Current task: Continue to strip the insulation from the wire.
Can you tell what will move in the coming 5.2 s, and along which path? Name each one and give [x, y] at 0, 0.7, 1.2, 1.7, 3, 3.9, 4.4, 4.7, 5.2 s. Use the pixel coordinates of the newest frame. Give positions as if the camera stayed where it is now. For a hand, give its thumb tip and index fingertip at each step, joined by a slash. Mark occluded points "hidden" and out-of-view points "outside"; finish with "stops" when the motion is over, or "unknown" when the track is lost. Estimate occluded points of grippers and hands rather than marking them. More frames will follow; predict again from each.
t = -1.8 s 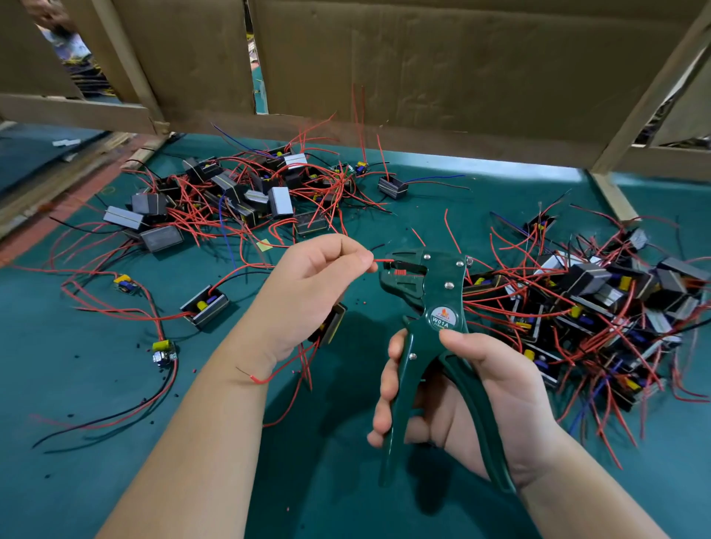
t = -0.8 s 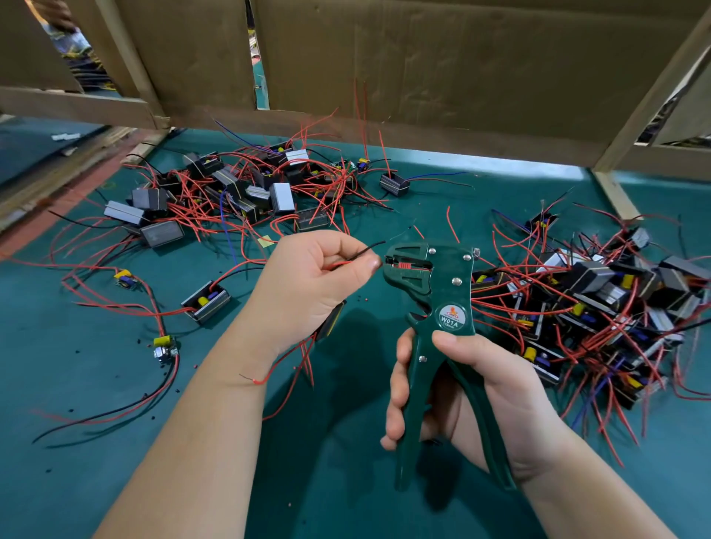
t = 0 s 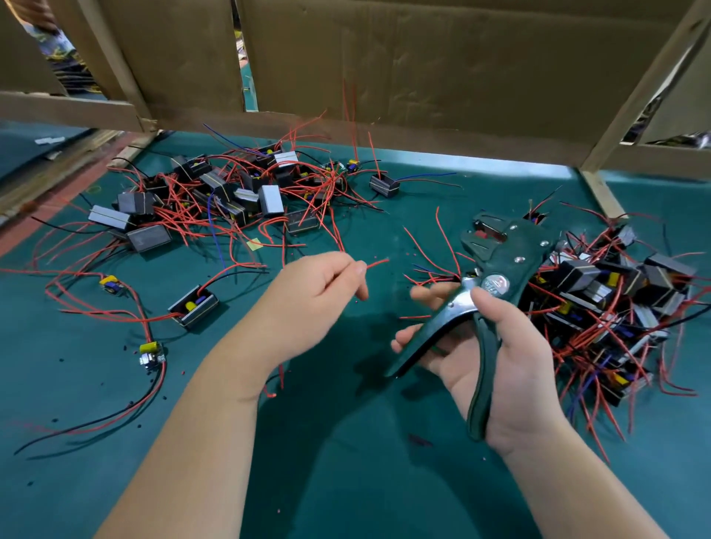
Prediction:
green wire stripper: [484, 300] [544, 282] [469, 300] [446, 314] [625, 251] [492, 289] [478, 284] [536, 276] [595, 266]
metal-cased driver module with red and black wires: hidden hidden [339, 342] [383, 358] [531, 348] [555, 288] [555, 288] [613, 296] [688, 317]
metal-cased driver module with blue and red wires: hidden hidden hidden hidden hidden [306, 181] [335, 224] stops
heap of driver modules with tangled wires: [594, 309] [594, 309] [594, 309] [594, 309] [594, 309] [594, 309] [594, 309] [679, 320] outside
open black driver module with yellow part: [193, 307] [193, 307] [193, 307] [193, 307] [168, 305] stops
left hand: [362, 262]/[361, 300] [361, 271]/[361, 307] [392, 263]/[399, 297] [392, 277]/[389, 276] [237, 249]/[212, 218] [325, 252]/[322, 197] [309, 234]/[325, 213] [290, 228]/[311, 207] [292, 229]/[319, 207]
right hand: [464, 294]/[421, 292] [501, 286]/[468, 241] [440, 325]/[408, 270] [448, 340]/[370, 316] [573, 261]/[573, 250] [442, 325]/[437, 255] [439, 294]/[445, 286] [500, 274]/[514, 282] [552, 262]/[572, 267]

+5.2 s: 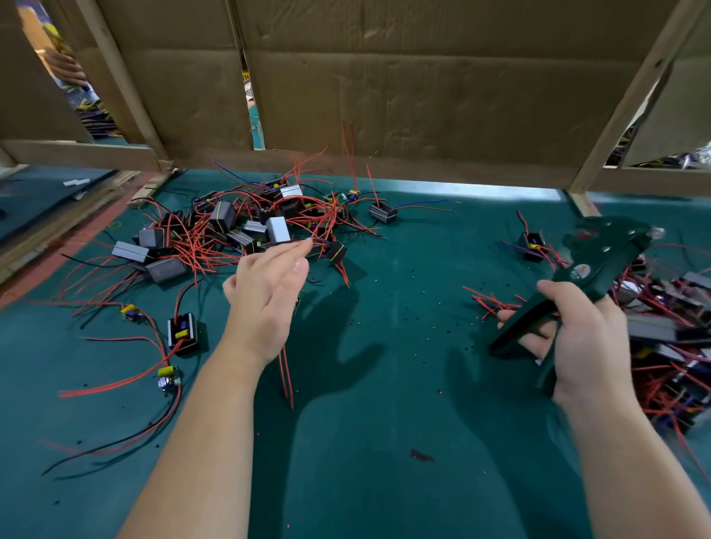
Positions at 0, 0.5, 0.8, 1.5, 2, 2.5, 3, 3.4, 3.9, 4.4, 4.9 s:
green wire stripper: [574, 283] [497, 297] [477, 304] [463, 308] [490, 303] [494, 303] [482, 310] [474, 310] [491, 306] [423, 330] [411, 337]
metal-cased driver module with red and black wires: [650, 328] [611, 337] stops
metal-cased driver module with blue and red wires: [334, 251] [393, 245] [383, 266] [391, 292] [352, 302] hidden hidden hidden hidden [355, 367] [354, 372]
heap of driver modules with tangled wires: [667, 339] [641, 330] stops
left hand: [296, 259]/[320, 236] [302, 254]/[378, 269] [366, 326]/[401, 350] [410, 311]/[361, 327] [287, 301]/[294, 266] [377, 296]/[358, 292] [363, 277]/[375, 291] [390, 291]/[394, 305] [400, 297]/[418, 303] [366, 256]/[379, 281] [319, 257]/[335, 272]
right hand: [536, 281]/[553, 285] [489, 314]/[428, 264] [491, 316]/[404, 288] [471, 326]/[398, 289] [501, 315]/[428, 275] [508, 320]/[433, 274] [478, 322]/[419, 297] [469, 332]/[405, 298] [493, 323]/[432, 289] [414, 359]/[363, 334] [385, 367]/[343, 340]

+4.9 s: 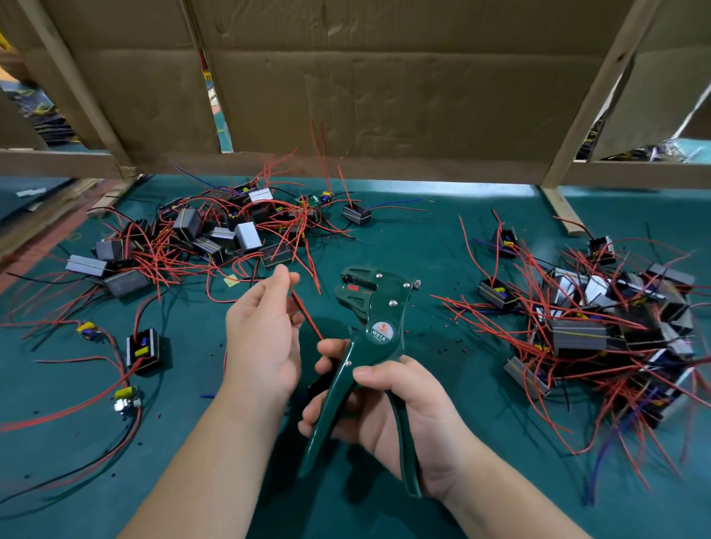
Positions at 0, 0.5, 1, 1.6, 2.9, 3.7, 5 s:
green wire stripper: [374, 347] [371, 354] [389, 348] [400, 343] [389, 344] [432, 326] [400, 357]
metal-cased driver module with blue and red wires: [320, 386] [311, 402] [330, 388] [343, 384] [337, 382] [316, 370] hidden
left hand: [284, 265]/[301, 279] [269, 267]/[286, 276] [292, 276]/[298, 279] [286, 284]/[292, 294] [331, 292]/[340, 291] [341, 292]/[357, 283] [338, 300]/[319, 266]
right hand: [346, 381]/[305, 353] [336, 398]/[298, 361] [367, 379]/[318, 354] [377, 373]/[335, 353] [387, 375]/[324, 347] [422, 343]/[368, 331] [378, 376]/[351, 383]

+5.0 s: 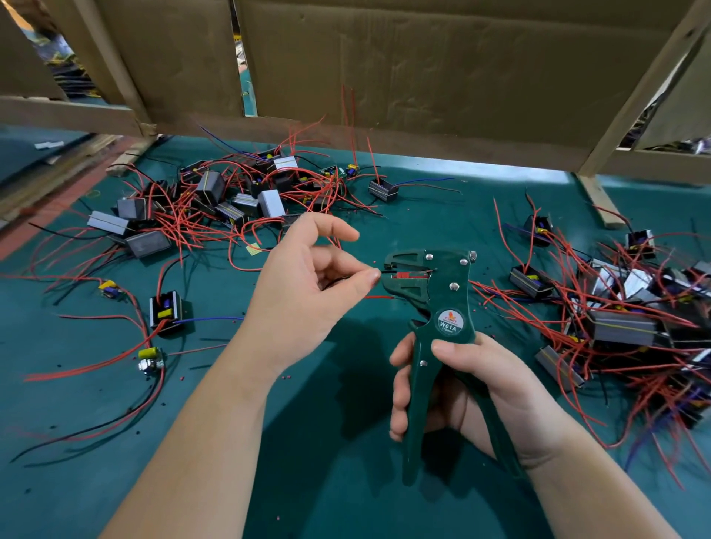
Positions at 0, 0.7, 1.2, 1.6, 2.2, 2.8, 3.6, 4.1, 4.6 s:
green wire stripper: [444, 337] [446, 339] [440, 341] [446, 326] [475, 311] [440, 321] [444, 335] stops
metal-cased driver module with blue and red wires: hidden hidden hidden hidden [316, 320] [347, 338] [327, 332] [333, 328] [334, 324]
left hand: [375, 274]/[358, 238] [377, 277]/[370, 274] [371, 281]/[368, 268] [364, 283]/[364, 297] [318, 241]/[333, 243] [355, 240]/[363, 259] [374, 259]/[324, 257] stops
right hand: [425, 354]/[386, 361] [426, 344]/[392, 370] [414, 337]/[391, 376] [420, 308]/[423, 366] [452, 328]/[414, 324] [424, 342]/[360, 317] [444, 354]/[373, 356] [429, 349]/[387, 368] [429, 336]/[395, 373]

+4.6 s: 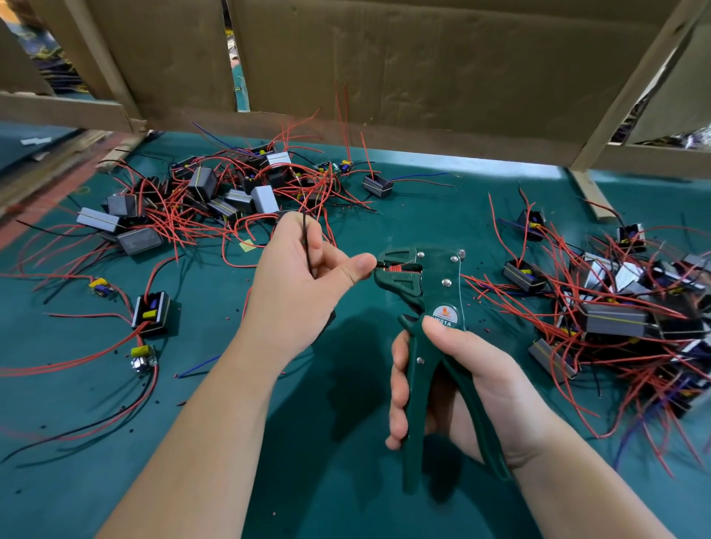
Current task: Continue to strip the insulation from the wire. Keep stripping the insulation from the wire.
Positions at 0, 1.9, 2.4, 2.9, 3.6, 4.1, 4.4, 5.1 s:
green wire stripper: [439, 332] [461, 310] [475, 313] [491, 316] [451, 305] [460, 313] [465, 311] [435, 328]
metal-cased driver module with blue and red wires: [330, 319] [402, 341] [424, 350] [443, 358] hidden hidden hidden hidden
left hand: [368, 257]/[316, 250] [290, 220]/[312, 234] [237, 200]/[259, 208] [349, 295]/[357, 302] [398, 310]/[391, 326] [363, 295]/[355, 309] [362, 323]/[365, 329] [355, 277]/[358, 284]
right hand: [425, 329]/[391, 367] [461, 336]/[376, 313] unknown

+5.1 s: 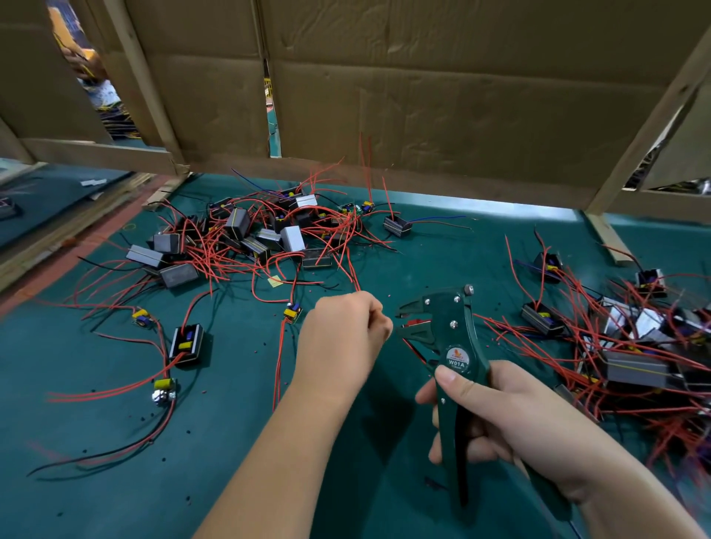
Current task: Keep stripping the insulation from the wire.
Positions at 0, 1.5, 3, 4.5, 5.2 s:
green wire stripper: [455, 370] [505, 331] [545, 334] [510, 326] [523, 328]
driver module with yellow part and long red wires: hidden hidden [273, 306] [354, 270] [370, 354]
left hand: [377, 315]/[379, 322] [225, 293]/[219, 267] [264, 320]/[267, 262] [344, 292]/[351, 280] [389, 311]/[402, 303]
right hand: [437, 381]/[421, 398] [477, 333]/[462, 338] [518, 331]/[513, 331] [492, 335]/[467, 307] [512, 339]/[458, 320]

